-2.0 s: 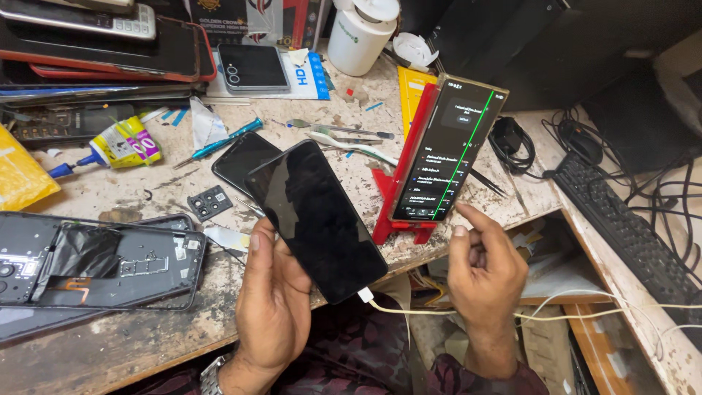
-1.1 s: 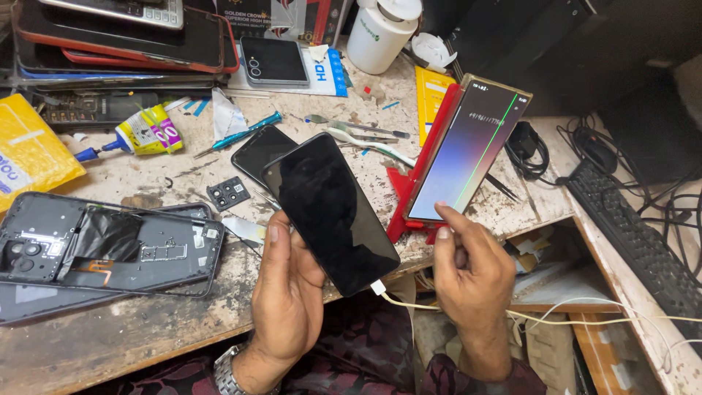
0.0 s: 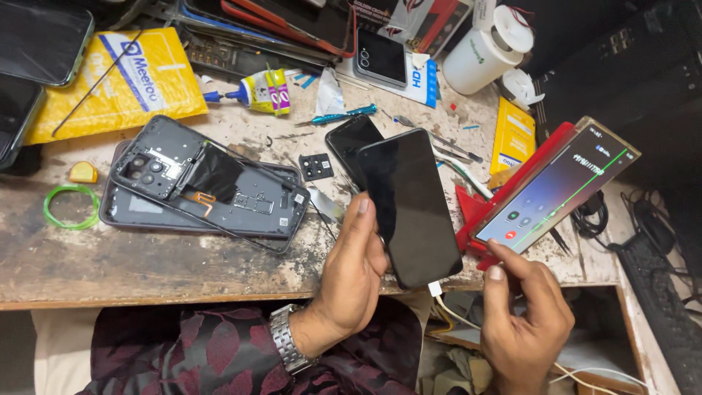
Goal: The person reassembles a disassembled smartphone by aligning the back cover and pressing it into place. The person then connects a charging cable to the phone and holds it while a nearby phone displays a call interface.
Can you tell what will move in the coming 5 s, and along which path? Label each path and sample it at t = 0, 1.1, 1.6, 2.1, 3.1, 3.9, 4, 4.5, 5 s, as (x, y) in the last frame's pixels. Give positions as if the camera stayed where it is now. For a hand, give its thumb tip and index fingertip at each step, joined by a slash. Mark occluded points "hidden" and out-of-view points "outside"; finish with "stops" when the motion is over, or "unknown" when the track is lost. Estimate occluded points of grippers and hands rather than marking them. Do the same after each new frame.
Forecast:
black smartphone with blank screen: (410, 208) (409, 211) (416, 211) (419, 211) (424, 213) (420, 215) (420, 215) (412, 215) (406, 215)
white charging cable: (458, 317) (444, 313) (446, 317) (448, 318) (449, 312) (451, 321) (451, 323) (454, 326) (460, 328)
left hand: (363, 207)/(381, 198) (362, 207)/(397, 187) (368, 207)/(392, 189) (380, 200)/(400, 207) (382, 207)/(407, 203) (407, 227)/(414, 194) (408, 227)/(415, 195) (383, 214)/(404, 190) (375, 212)/(400, 185)
right hand: (497, 268)/(500, 244) (460, 272)/(460, 244) (464, 271)/(465, 243) (470, 270)/(468, 244) (465, 272)/(466, 245) (467, 276)/(467, 249) (470, 276)/(470, 248) (494, 265)/(499, 236) (529, 258)/(567, 220)

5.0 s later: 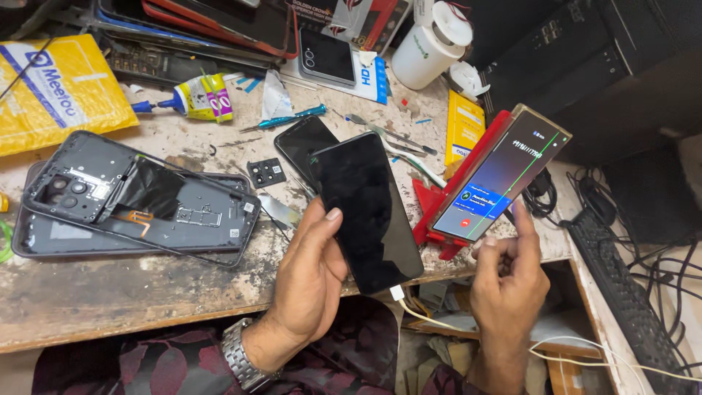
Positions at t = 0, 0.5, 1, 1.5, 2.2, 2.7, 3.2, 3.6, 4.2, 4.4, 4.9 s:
black smartphone with blank screen: (367, 213) (373, 211) (375, 209) (382, 207) stops
white charging cable: (428, 319) (427, 316) (425, 313) (415, 305) (417, 303) (420, 305) stops
left hand: (335, 213)/(359, 183) (339, 210)/(363, 189) (334, 200)/(351, 193) (338, 206)/(360, 210) (340, 202)/(365, 210) (342, 196)/(364, 202) (342, 201)/(373, 192) (343, 199)/(371, 196) (342, 200)/(366, 198) (342, 201)/(367, 194) (368, 209)/(381, 191)
right hand: (490, 242)/(520, 204) (498, 244)/(527, 207) (447, 268)/(441, 244) (431, 266)/(440, 226) (433, 260)/(443, 221) (438, 256)/(445, 220) (439, 259)/(440, 229) stops

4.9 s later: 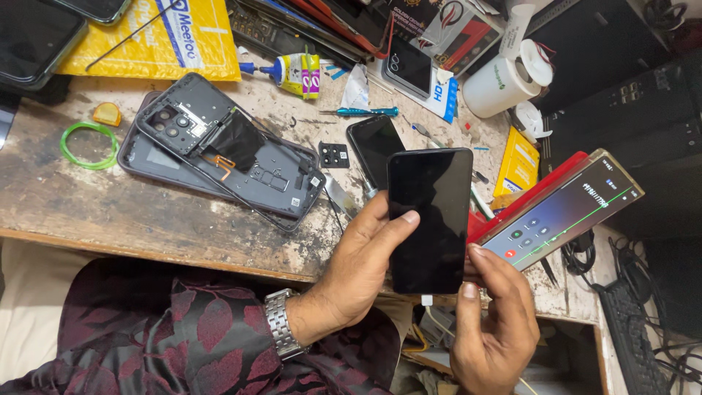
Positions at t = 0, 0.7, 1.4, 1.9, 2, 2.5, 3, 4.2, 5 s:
white charging cable: (441, 327) (438, 316) (518, 379) (519, 378) (519, 377) (528, 385) (432, 314) (524, 382) (441, 325)
left hand: (411, 217)/(426, 203) (398, 197)/(417, 196) (393, 201)/(423, 206) (385, 201)/(415, 199) (385, 201)/(412, 198) (386, 194)/(416, 192) (385, 201)/(404, 210) (380, 200)/(410, 196) (382, 200)/(394, 210)
right hand: (468, 283)/(478, 253) (453, 287)/(460, 266) (398, 309)/(420, 279) (392, 301)/(417, 264) (392, 306)/(416, 272) (424, 289)/(463, 246) (397, 292)/(433, 245) (416, 287)/(454, 242) (403, 311)/(427, 276)

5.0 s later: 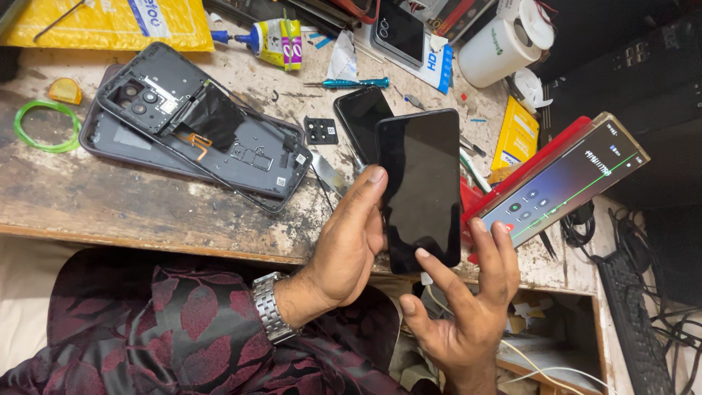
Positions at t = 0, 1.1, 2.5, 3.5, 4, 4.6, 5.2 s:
white charging cable: (439, 304) (522, 359) (439, 303) (435, 299) (436, 300) (512, 350) (437, 301)
left hand: (375, 179)/(389, 189) (376, 176)/(406, 173) (369, 174)/(403, 168) (370, 176)/(402, 168) (371, 176)/(402, 175) (370, 175)/(406, 167) (368, 173)/(393, 187)
right hand: (400, 291)/(424, 255) (404, 273)/(429, 238) (396, 290)/(427, 250) (386, 288)/(414, 244) (392, 284)/(428, 237) (373, 307)/(401, 261) (432, 304)/(456, 271)

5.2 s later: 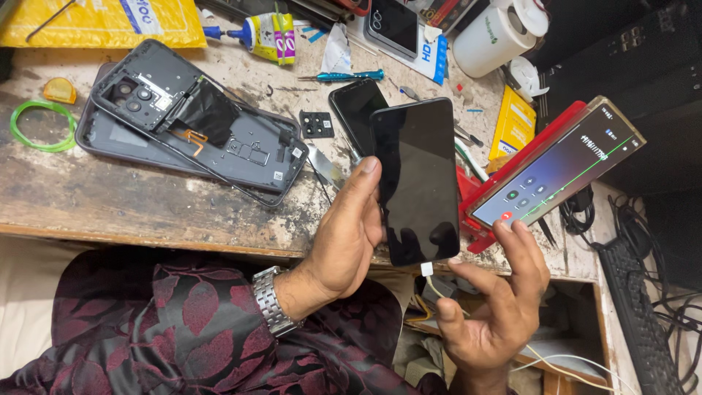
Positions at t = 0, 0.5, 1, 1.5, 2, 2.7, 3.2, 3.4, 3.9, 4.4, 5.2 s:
black smartphone with blank screen: (415, 181) (413, 181) (410, 183) (408, 182) (409, 189) (415, 195) (414, 191) (419, 194) (417, 197) (404, 196) (387, 186)
white charging cable: (438, 292) (443, 296) (444, 300) (440, 292) (439, 292) (442, 297) (442, 295) (432, 287) (499, 332) (494, 331) (476, 322)
left hand: (366, 166)/(391, 180) (363, 162)/(407, 153) (362, 157)/(410, 153) (355, 174)/(382, 187) (360, 173)/(406, 157) (363, 187)/(401, 174) (361, 177)/(407, 166) (374, 175)/(412, 170) (368, 182)/(413, 170) (367, 186)/(403, 173) (365, 211)/(350, 168)
right hand: (433, 294)/(456, 262) (461, 262)/(478, 229) (466, 258)/(472, 222) (437, 256)/(462, 212) (451, 245)/(460, 216) (458, 248)/(465, 217) (460, 248)/(474, 215) (433, 251)/(483, 202) (377, 244)/(485, 187) (372, 243)/(464, 182) (356, 237)/(447, 173)

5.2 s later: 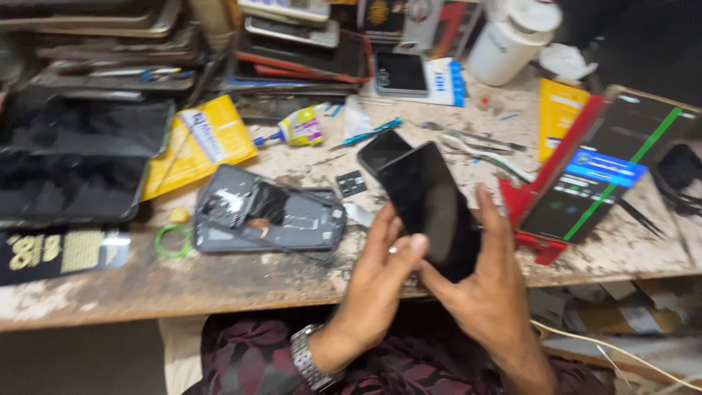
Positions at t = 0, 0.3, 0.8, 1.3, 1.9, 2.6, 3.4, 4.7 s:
black smartphone with blank screen: (431, 211) (441, 210) (437, 241) (432, 236) (476, 234) (484, 235) (478, 234) (480, 223)
white charging cable: (559, 332) (578, 335) (592, 363) (484, 332) (499, 342) (509, 340) (507, 339) (617, 367)
left hand: (413, 239)/(396, 200) (434, 249)/(412, 192) (450, 271)/(434, 207) (465, 271)/(437, 204) (483, 255)/(439, 177) (433, 222)/(451, 191) (435, 226)/(452, 193) (428, 215)/(443, 187)
right hand: (415, 263)/(486, 185) (434, 272)/(505, 188) (458, 313)/(483, 249) (490, 277)/(485, 240) (532, 233)/(522, 221) (540, 237)/(532, 216) (479, 274)/(490, 214) (496, 299)/(510, 238)

